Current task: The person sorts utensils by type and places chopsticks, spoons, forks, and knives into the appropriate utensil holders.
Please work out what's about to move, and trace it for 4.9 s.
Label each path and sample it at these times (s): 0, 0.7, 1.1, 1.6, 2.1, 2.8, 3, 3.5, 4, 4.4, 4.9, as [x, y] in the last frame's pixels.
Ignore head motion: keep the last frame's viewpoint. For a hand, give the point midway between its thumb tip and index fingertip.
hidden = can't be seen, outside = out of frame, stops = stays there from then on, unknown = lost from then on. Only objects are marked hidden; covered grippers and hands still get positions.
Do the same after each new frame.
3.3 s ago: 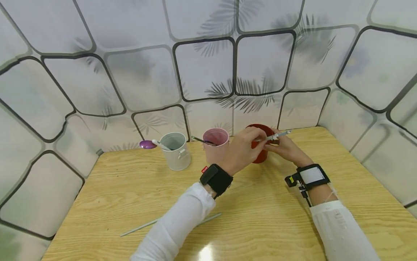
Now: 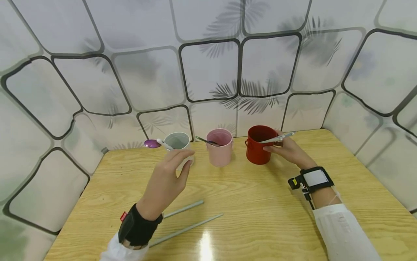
pale green chopstick: [169, 215] [169, 215] [169, 215] [169, 215] [169, 215] [198, 203] [198, 203] [198, 203] [200, 196] [203, 190] [205, 181]
left hand: [193, 159] [187, 177] [192, 192] [195, 197] [195, 199] [197, 204] [196, 204] [194, 204] [196, 197] [200, 191] [203, 183]

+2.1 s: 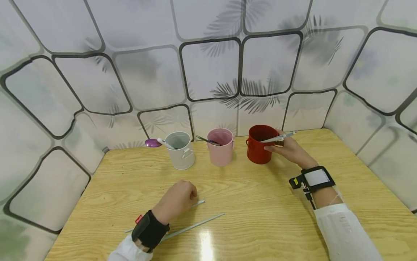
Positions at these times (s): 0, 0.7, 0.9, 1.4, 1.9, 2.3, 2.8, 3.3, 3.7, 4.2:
pale green chopstick: [198, 203] [199, 203] [199, 202] [198, 203] [201, 195] [204, 189] [205, 180] [207, 171] [222, 160] [224, 141]
left hand: [196, 199] [197, 203] [197, 204] [195, 203] [196, 196] [200, 191] [203, 182] [219, 168] [236, 156] [238, 134]

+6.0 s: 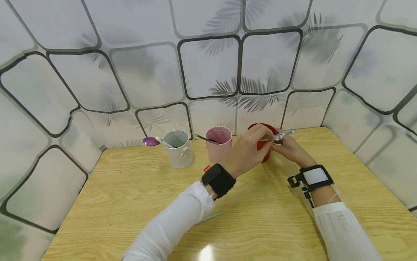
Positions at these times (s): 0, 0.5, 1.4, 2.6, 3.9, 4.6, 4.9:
pale green chopstick: [267, 139] [269, 138] [275, 136] [270, 138] [270, 138] hidden hidden
left hand: [272, 142] [273, 141] [273, 138] [248, 142] [206, 172] [211, 202] [211, 209]

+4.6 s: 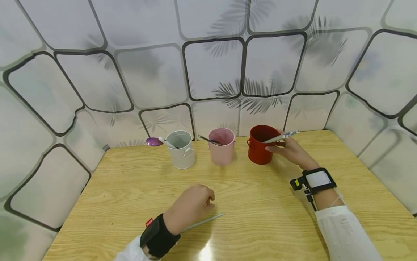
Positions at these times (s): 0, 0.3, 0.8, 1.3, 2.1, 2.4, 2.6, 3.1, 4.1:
pale green chopstick: [189, 228] [189, 228] [189, 228] [218, 216] [190, 226] [190, 218] [191, 213] [203, 201] [237, 158]
left hand: [213, 204] [213, 210] [211, 216] [211, 216] [211, 215] [215, 208] [216, 204] [223, 192] [247, 153]

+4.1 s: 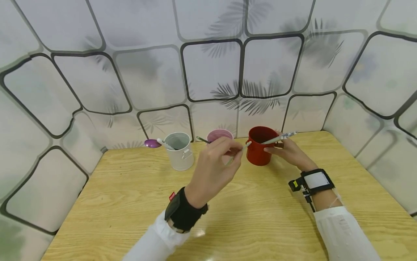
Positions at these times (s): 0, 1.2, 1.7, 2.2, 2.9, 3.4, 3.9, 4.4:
pale green chopstick: [229, 156] [245, 128] [263, 130] [266, 139] [270, 141] stops
left hand: [242, 152] [257, 119] [269, 128] [275, 137] [274, 142] [274, 142] [272, 141] [250, 152]
right hand: [264, 140] [263, 141] [264, 138] [265, 140] [266, 141] [266, 141] [266, 142] [273, 139]

